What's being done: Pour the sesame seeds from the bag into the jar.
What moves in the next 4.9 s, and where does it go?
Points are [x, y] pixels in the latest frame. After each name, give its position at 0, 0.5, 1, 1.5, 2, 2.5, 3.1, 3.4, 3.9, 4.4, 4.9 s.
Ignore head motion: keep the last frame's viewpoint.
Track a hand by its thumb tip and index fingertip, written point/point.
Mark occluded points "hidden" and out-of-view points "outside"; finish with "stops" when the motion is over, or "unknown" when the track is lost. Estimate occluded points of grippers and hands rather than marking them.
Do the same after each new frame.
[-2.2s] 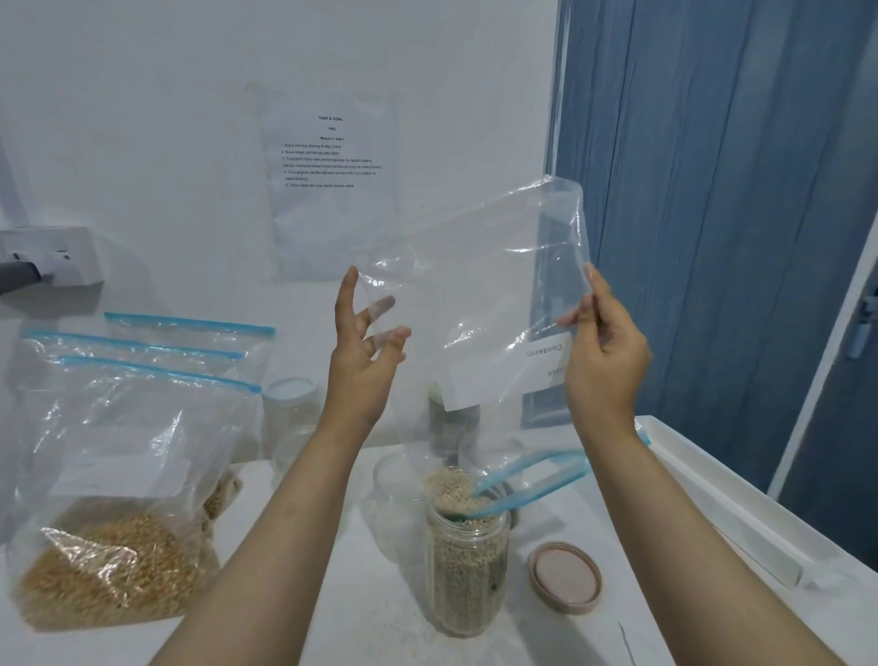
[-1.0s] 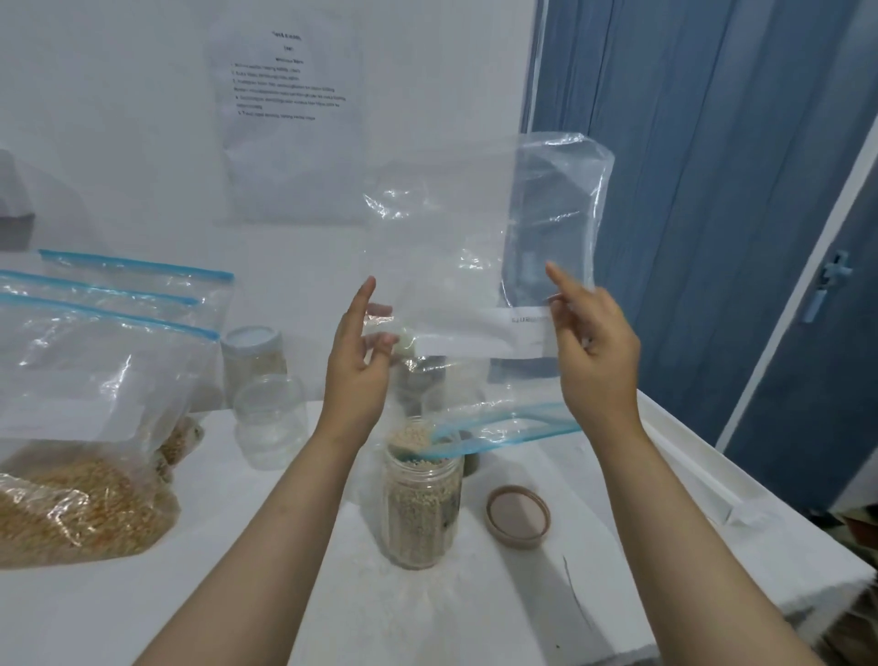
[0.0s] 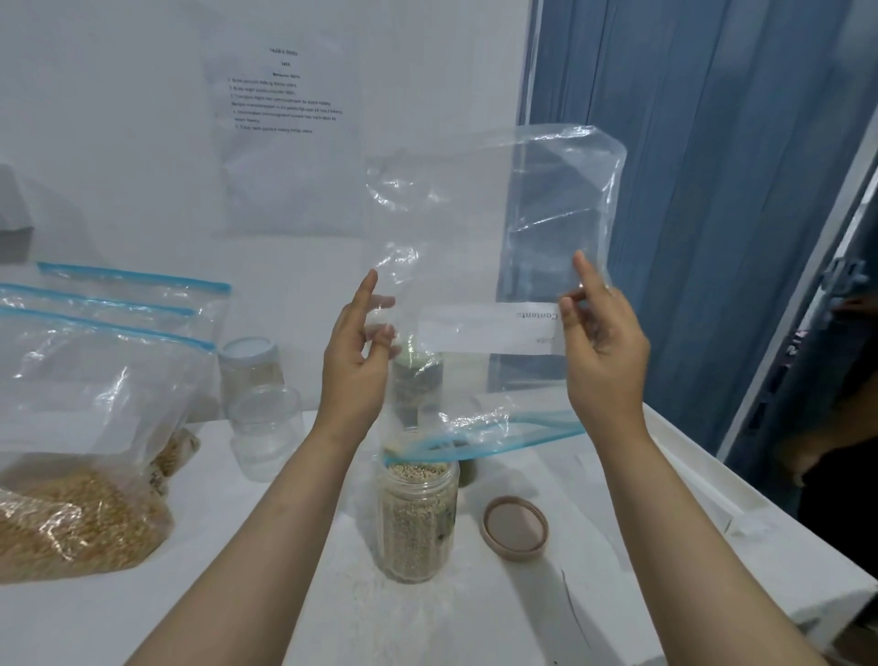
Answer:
clear zip bag for sesame seeds: [487, 299] [479, 299] [485, 297] [494, 295] [498, 298] [493, 298] [498, 299] [511, 305] [505, 308] [510, 306] [501, 309]
left hand: [383, 327]/[373, 272] [382, 329]/[371, 275] [385, 330]/[371, 279] [408, 353]/[385, 299] [408, 346]/[395, 290] [406, 346]/[378, 291] [397, 371]/[372, 313] [396, 410]/[378, 340] [406, 421]/[405, 358] [407, 439]/[410, 358] [417, 438]/[418, 368]
right hand: [570, 300]/[585, 252] [561, 301]/[580, 250] [566, 297]/[587, 247] [568, 301]/[592, 253] [572, 305]/[595, 255] [570, 301]/[595, 253] [580, 295]/[602, 251] [586, 311]/[610, 270] [577, 309]/[598, 263] [583, 303]/[605, 257] [572, 311]/[591, 262]

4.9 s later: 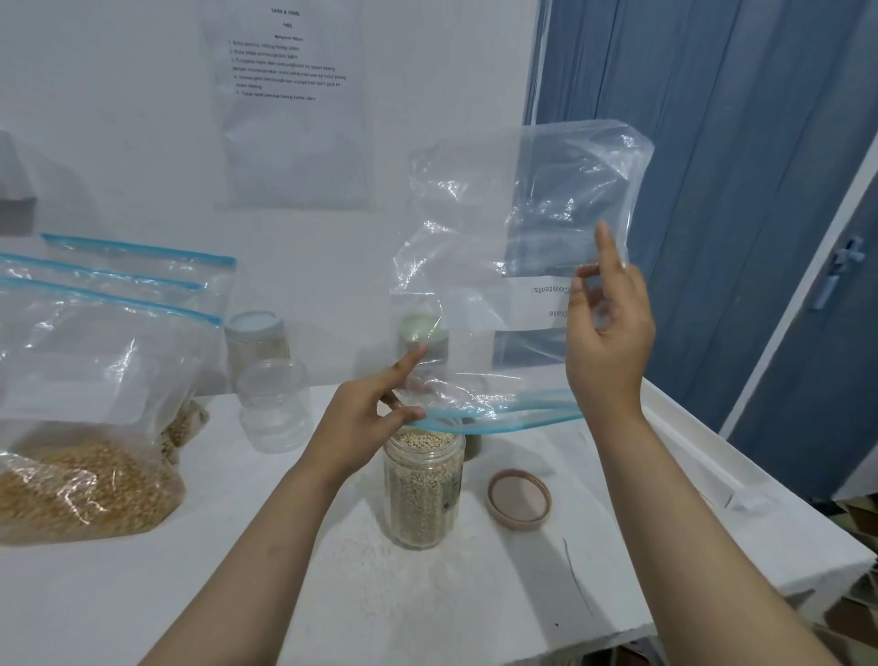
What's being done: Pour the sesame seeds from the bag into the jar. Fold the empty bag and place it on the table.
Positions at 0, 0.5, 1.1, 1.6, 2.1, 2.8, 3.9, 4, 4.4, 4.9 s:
clear zip bag for sesame seeds: [510, 279] [510, 276] [516, 279] [523, 309] [555, 381] [646, 394] [628, 451] stops
long white tray: [700, 448] [700, 448] [700, 448] [700, 448] [700, 448] [700, 448] [700, 448] [700, 448] [707, 438] [734, 335]
left hand: [423, 409]/[426, 339] [409, 409]/[431, 341] [414, 408]/[421, 334] [406, 359]/[400, 308] [455, 340]/[470, 328] [549, 293]/[535, 270] [617, 447]/[584, 424] [613, 453]/[579, 430] stops
right hand: [582, 281]/[604, 230] [577, 276]/[601, 220] [574, 283]/[599, 229] [591, 312]/[610, 257] [618, 369]/[645, 318] [791, 374]/[696, 368] [660, 378]/[672, 350] [676, 390]/[685, 357] [727, 439]/[701, 387] [756, 365]/[734, 305]

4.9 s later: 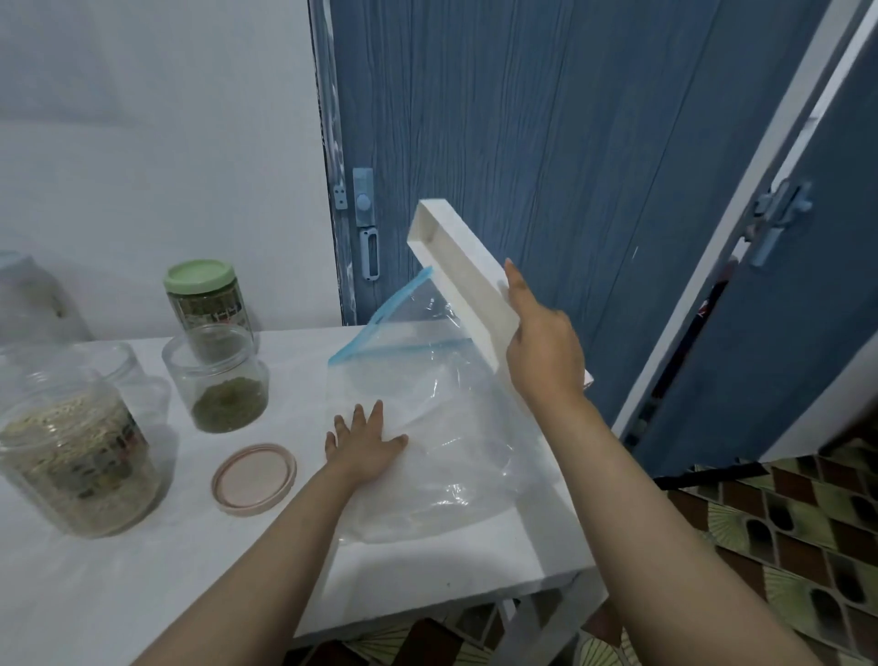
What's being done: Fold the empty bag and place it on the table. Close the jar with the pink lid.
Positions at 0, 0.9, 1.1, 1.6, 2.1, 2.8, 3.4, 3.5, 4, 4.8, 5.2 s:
clear zip bag for sesame seeds: [432, 426] [401, 433] [408, 431] stops
long white tray: [487, 295] [428, 355] [426, 395] [452, 420] [454, 415] [535, 407] stops
pink lid: [254, 478] [254, 478] [254, 478] [254, 478] [254, 478] [236, 474] outside outside [1, 399] [11, 406] [16, 406]
clear jar of sesame seeds: [75, 456] [75, 456] [75, 456] [75, 456] [75, 456] [75, 456] [38, 468] [23, 464] [47, 472] stops
left hand: [402, 433]/[375, 398] [343, 435]/[343, 408] [369, 441]/[355, 423] [384, 460]/[358, 427] [362, 436]/[346, 396] [58, 394]/[62, 346] outside/[1, 340] outside outside/[24, 361] outside/[19, 367] [3, 433]/[30, 377]
right hand: [536, 332]/[515, 257] [471, 387]/[460, 315] [454, 418]/[451, 350] [487, 451]/[456, 379] [449, 413]/[456, 366] [203, 485]/[241, 439] outside/[36, 337] outside/[47, 350] [38, 410]/[73, 350] [95, 388]/[116, 374] [85, 396]/[107, 371]

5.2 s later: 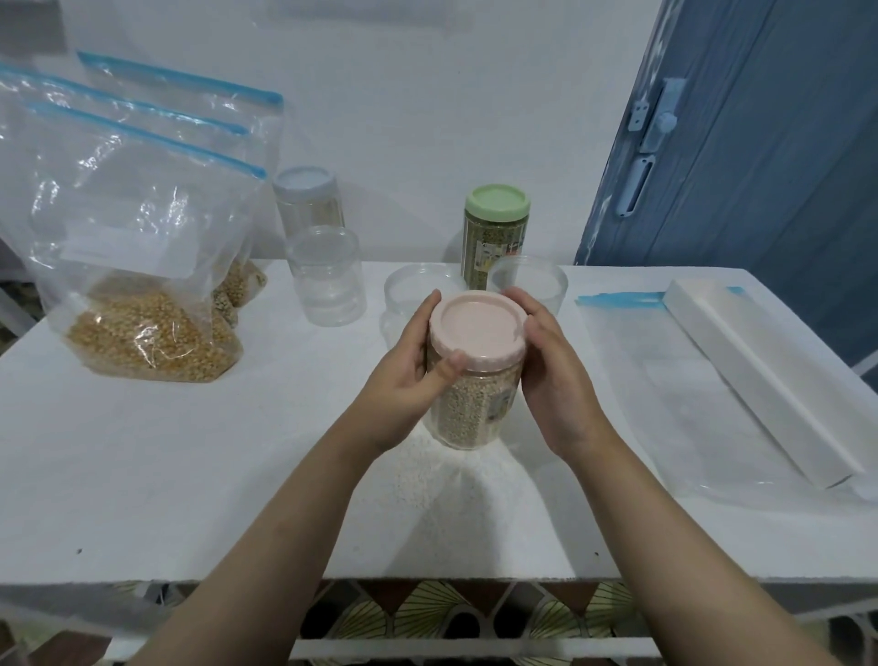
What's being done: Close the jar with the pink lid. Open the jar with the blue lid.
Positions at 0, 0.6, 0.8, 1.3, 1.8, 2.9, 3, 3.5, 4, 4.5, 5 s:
pink lid: [477, 327] [478, 329] [476, 327] [455, 316] [400, 80] [411, 193] stops
clear jar of sesame seeds: [472, 391] [470, 394] [469, 394] [453, 388] [406, 180] [414, 247] stops
pale blue lid: [305, 181] [305, 181] [305, 181] [305, 181] [305, 181] [305, 181] [305, 181] [303, 182] [302, 183] [285, 132] [225, 131]
empty clear jar with label: [313, 221] [313, 221] [313, 221] [313, 221] [313, 221] [313, 221] [313, 221] [313, 226] [314, 231] [302, 194] [251, 221]
left hand: [469, 351]/[441, 297] [456, 355]/[440, 296] [453, 346]/[442, 295] [429, 310]/[425, 277] [369, 69]/[371, 43] [393, 187]/[394, 177] [392, 178]/[387, 169] [306, 122]/[303, 117] [302, 183]/[288, 167] [282, 130]/[266, 114] [193, 117]/[192, 85]
right hand: [520, 323]/[501, 298] [491, 346]/[498, 295] [490, 334]/[492, 299] [487, 315]/[485, 280] [441, 72]/[446, 47] [430, 186]/[433, 169] [421, 175]/[425, 156] [334, 134]/[347, 126] [317, 179]/[326, 171] [301, 121]/[311, 105] [235, 111]/[275, 87]

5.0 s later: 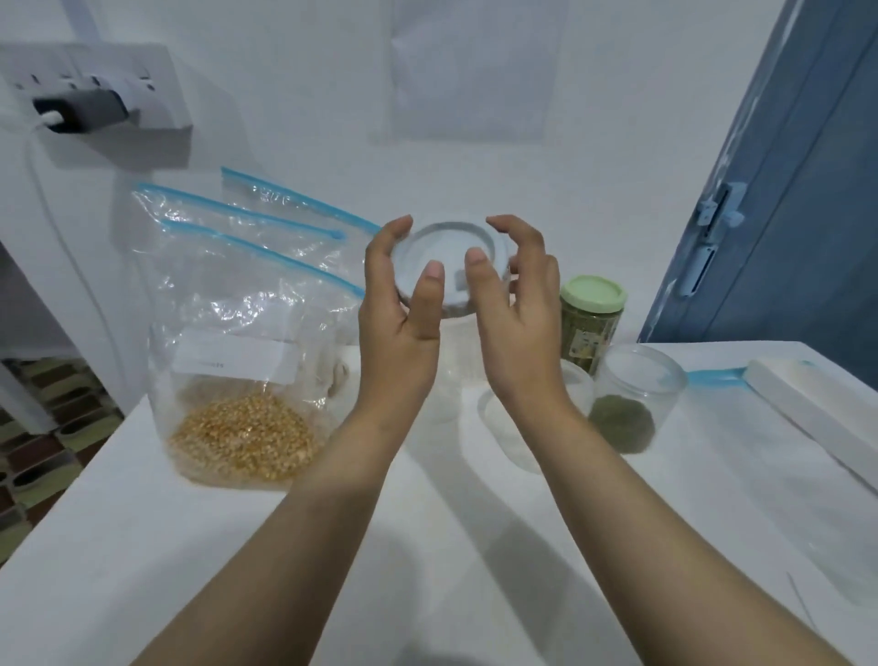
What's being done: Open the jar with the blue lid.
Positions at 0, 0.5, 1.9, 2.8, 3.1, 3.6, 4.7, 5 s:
pale blue lid: [450, 264] [517, 480] [546, 508] [554, 507] [547, 504] [554, 502] [550, 486] [571, 455]
empty clear jar with label: [457, 343] [518, 560] [530, 574] [531, 568] [530, 566] [532, 568] [532, 565] [536, 544]
left hand: [432, 256]/[410, 221] [483, 469]/[479, 429] [565, 586]/[517, 452] [557, 574]/[520, 445] [553, 577]/[514, 444] [577, 580]/[517, 441] [579, 567]/[519, 432] [583, 564]/[519, 428]
right hand: [481, 251]/[487, 222] [546, 480]/[538, 436] [550, 578]/[560, 462] [612, 532]/[575, 453] [619, 487]/[577, 441] [582, 531]/[567, 436] [570, 538]/[565, 434] [592, 498]/[592, 416]

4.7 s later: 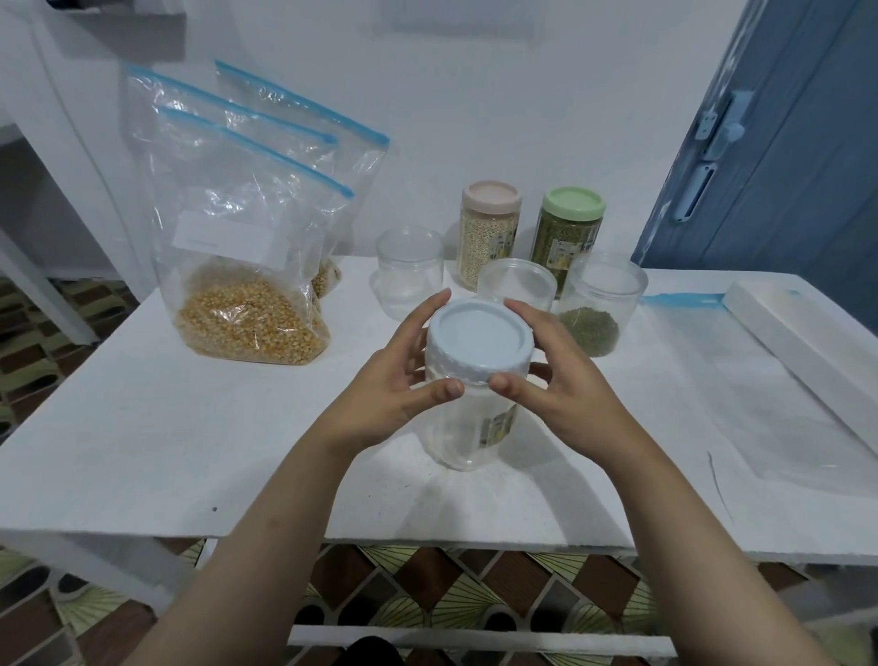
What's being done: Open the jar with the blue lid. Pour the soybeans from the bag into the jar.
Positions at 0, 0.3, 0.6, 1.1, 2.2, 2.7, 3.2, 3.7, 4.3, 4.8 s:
pale blue lid: [480, 339] [499, 312] [590, 328] [605, 397] hidden hidden hidden [594, 402] stops
empty clear jar with label: [469, 416] [475, 401] [490, 375] [521, 369] [548, 359] stops
zip bag of yellow soybeans: [244, 247] [244, 247] [244, 247] [244, 247] [244, 247] [220, 246] [218, 244] [268, 277] [305, 301] [272, 311]
left hand: [480, 382]/[455, 290] [484, 380]/[454, 285] [499, 359]/[459, 285] [526, 350]/[479, 290] [115, 187]/[100, 157] [156, 225]/[143, 197] [157, 231]/[139, 185] [204, 255]/[170, 205] [234, 254]/[190, 198] [318, 211]/[304, 154]
right hand: [484, 371]/[500, 299] [505, 340]/[524, 281] [596, 341]/[619, 301] [598, 397]/[651, 363] [260, 189]/[292, 171] [264, 230]/[316, 226] [284, 258]/[304, 219] [362, 300]/[364, 229] [412, 253]/[461, 201] [375, 188]/[379, 113]

